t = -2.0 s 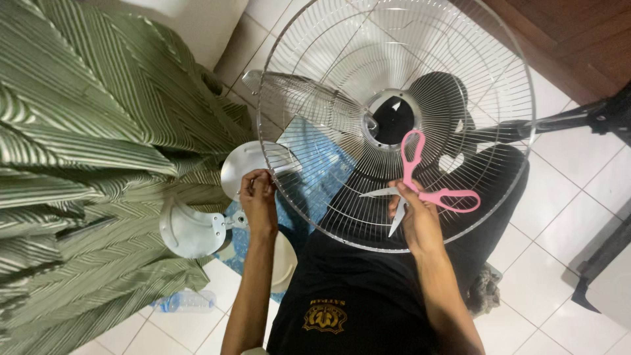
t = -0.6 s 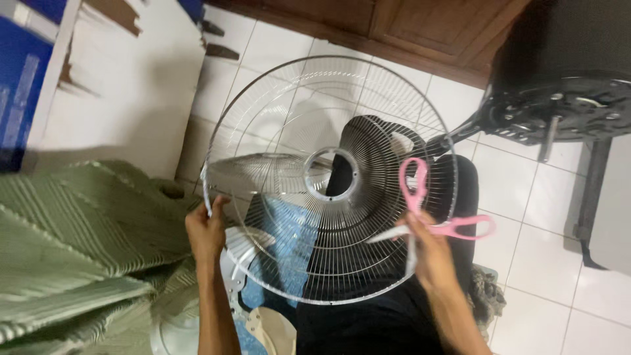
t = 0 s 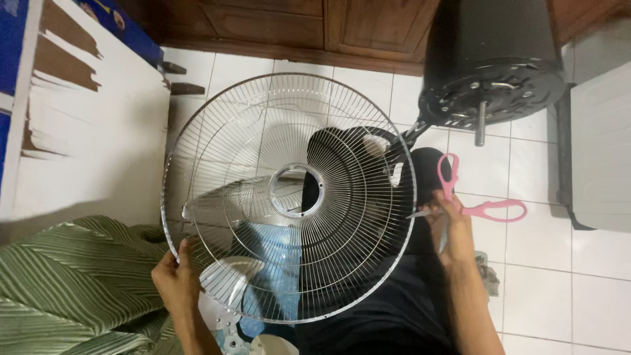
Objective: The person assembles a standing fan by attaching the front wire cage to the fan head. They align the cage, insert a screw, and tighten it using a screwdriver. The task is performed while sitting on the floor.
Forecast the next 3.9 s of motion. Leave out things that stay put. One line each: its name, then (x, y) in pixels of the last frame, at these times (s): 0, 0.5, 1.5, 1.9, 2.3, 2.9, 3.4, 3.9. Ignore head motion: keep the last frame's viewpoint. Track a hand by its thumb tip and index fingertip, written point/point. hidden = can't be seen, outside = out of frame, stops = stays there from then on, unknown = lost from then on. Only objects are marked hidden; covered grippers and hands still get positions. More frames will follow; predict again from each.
round wire fan cage with open hub: (295, 192) (298, 194) (304, 203) (370, 173) (456, 135) (475, 114) (472, 111) (457, 110)
pink-handled scissors: (454, 208) (435, 203) (494, 245) (559, 259) (622, 247) (629, 221) (621, 224) (623, 229)
left hand: (184, 243)/(191, 249) (189, 244)/(198, 259) (171, 283)/(187, 276) (200, 245)/(215, 235) (253, 186)/(268, 166) (268, 152)/(284, 136) (282, 143)/(284, 138) (355, 188)/(353, 167)
right hand: (441, 197)/(438, 191) (422, 201)/(415, 193) (468, 243)/(466, 218) (534, 245)/(536, 233) (598, 226)/(613, 224) (618, 198)/(629, 198) (609, 202)/(621, 205) (612, 204)/(618, 204)

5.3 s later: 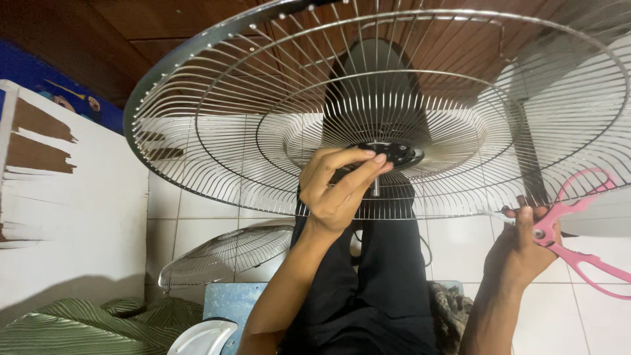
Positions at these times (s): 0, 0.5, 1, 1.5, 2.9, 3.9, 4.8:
pink-handled scissors: (543, 234) (540, 236) (543, 237) (541, 240) (541, 246) (543, 247) (444, 219)
left hand: (388, 168)/(381, 159) (380, 159)/(376, 150) (380, 158)/(380, 152) (381, 158)/(376, 153) (377, 150)/(378, 146) (376, 147)/(378, 141) (382, 149)/(380, 143)
right hand: (525, 211)/(534, 211) (524, 211)/(534, 213) (525, 213)/(536, 215) (525, 215)/(536, 217) (521, 222)/(530, 225) (525, 222)/(533, 225) (417, 213)/(429, 202)

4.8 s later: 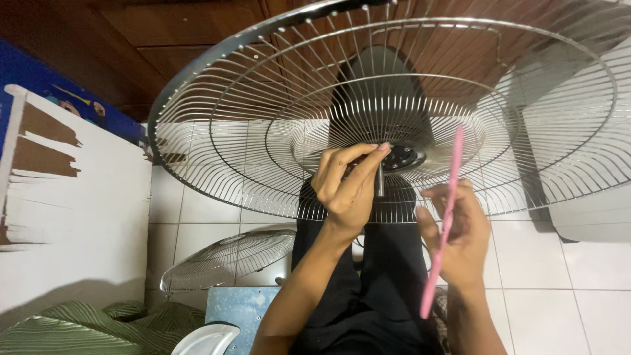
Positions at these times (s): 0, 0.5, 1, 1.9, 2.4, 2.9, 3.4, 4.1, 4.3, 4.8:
pink-handled scissors: (447, 219) (433, 177) (431, 170) (436, 172) (438, 171) (435, 174) (436, 172) (477, 224) (465, 230) (451, 218)
small metal screw: (383, 145) (382, 148) (388, 148) hidden hidden hidden hidden (397, 148) stops
left hand: (386, 151)/(384, 145) (383, 152)/(382, 146) (377, 159)/(381, 145) (300, 204)/(307, 197) (295, 206)/(305, 203) stops
right hand: (421, 214)/(432, 203) (401, 164)/(419, 151) (392, 152)/(406, 154) (395, 150)/(422, 151) (395, 151)/(424, 149) (397, 152)/(422, 151) (397, 152)/(420, 151) (459, 202)/(453, 197) (433, 198)/(448, 198) (423, 186)/(437, 185)

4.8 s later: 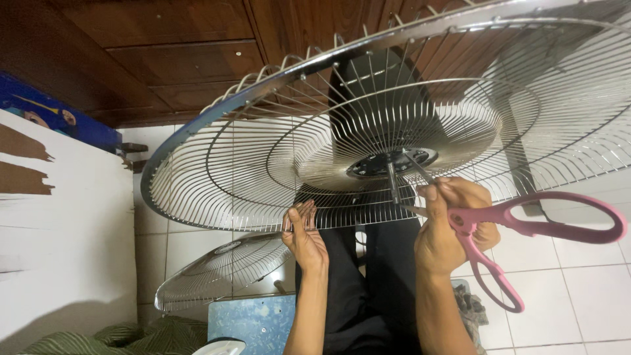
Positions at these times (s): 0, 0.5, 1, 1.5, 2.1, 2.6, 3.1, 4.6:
pink-handled scissors: (463, 221) (450, 225) (448, 222) (430, 230) (427, 229) (431, 230) (434, 222) (451, 217)
left hand: (292, 210)/(300, 207) (294, 212)/(302, 208) (295, 218)/(294, 207) (327, 258)/(320, 255) (401, 254)/(383, 234) (259, 242)/(228, 251) (358, 250)/(351, 242) (358, 228)/(364, 220)
right hand: (432, 188)/(447, 188) (424, 194)/(434, 194) (432, 186)/(440, 189) (420, 194)/(431, 199) (415, 196)/(424, 192) (415, 193)/(423, 192) (415, 188)/(423, 185) (438, 179)/(447, 180)

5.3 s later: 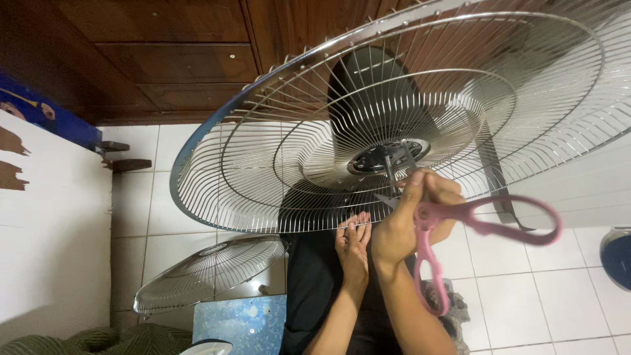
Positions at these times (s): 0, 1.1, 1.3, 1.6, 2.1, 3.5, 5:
pink-handled scissors: (427, 214) (446, 206) (438, 211) (439, 209) (442, 207) (476, 244) (374, 321)
small metal screw: hidden hidden hidden hidden hidden (384, 205) (407, 218)
left hand: (351, 224)/(357, 217) (350, 226)/(356, 218) (349, 228)/(355, 218) (344, 236)/(346, 233) (392, 149)/(405, 152) (383, 214)/(380, 209) (335, 254)/(323, 250)
right hand: (420, 175)/(425, 178) (434, 175)/(436, 175) (433, 175)/(440, 178) (433, 177)/(436, 178) (435, 173)/(438, 174) (449, 244)/(454, 218) (410, 222)/(415, 217)

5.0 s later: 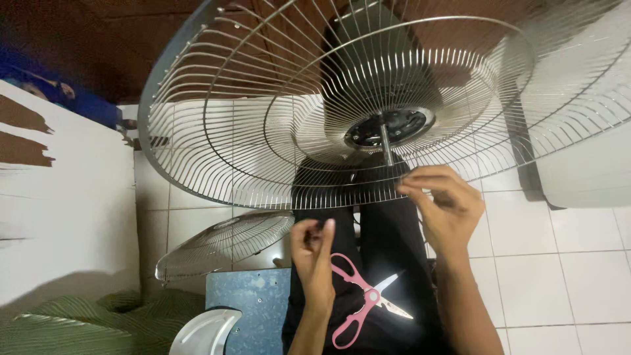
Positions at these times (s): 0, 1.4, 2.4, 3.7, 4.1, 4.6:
round wire fan cage with open hub: (388, 112) (373, 114) (375, 113) (380, 111) stops
small metal screw: (400, 182) (399, 116) (393, 110) (397, 100) stops
left hand: (329, 221)/(318, 218) (273, 194)/(292, 187) (273, 195)/(293, 188) stops
right hand: (403, 187)/(408, 181) (400, 122)/(410, 119) (393, 115)/(404, 109) (393, 107)/(402, 106) (394, 104)/(405, 101) (396, 103)/(405, 102)

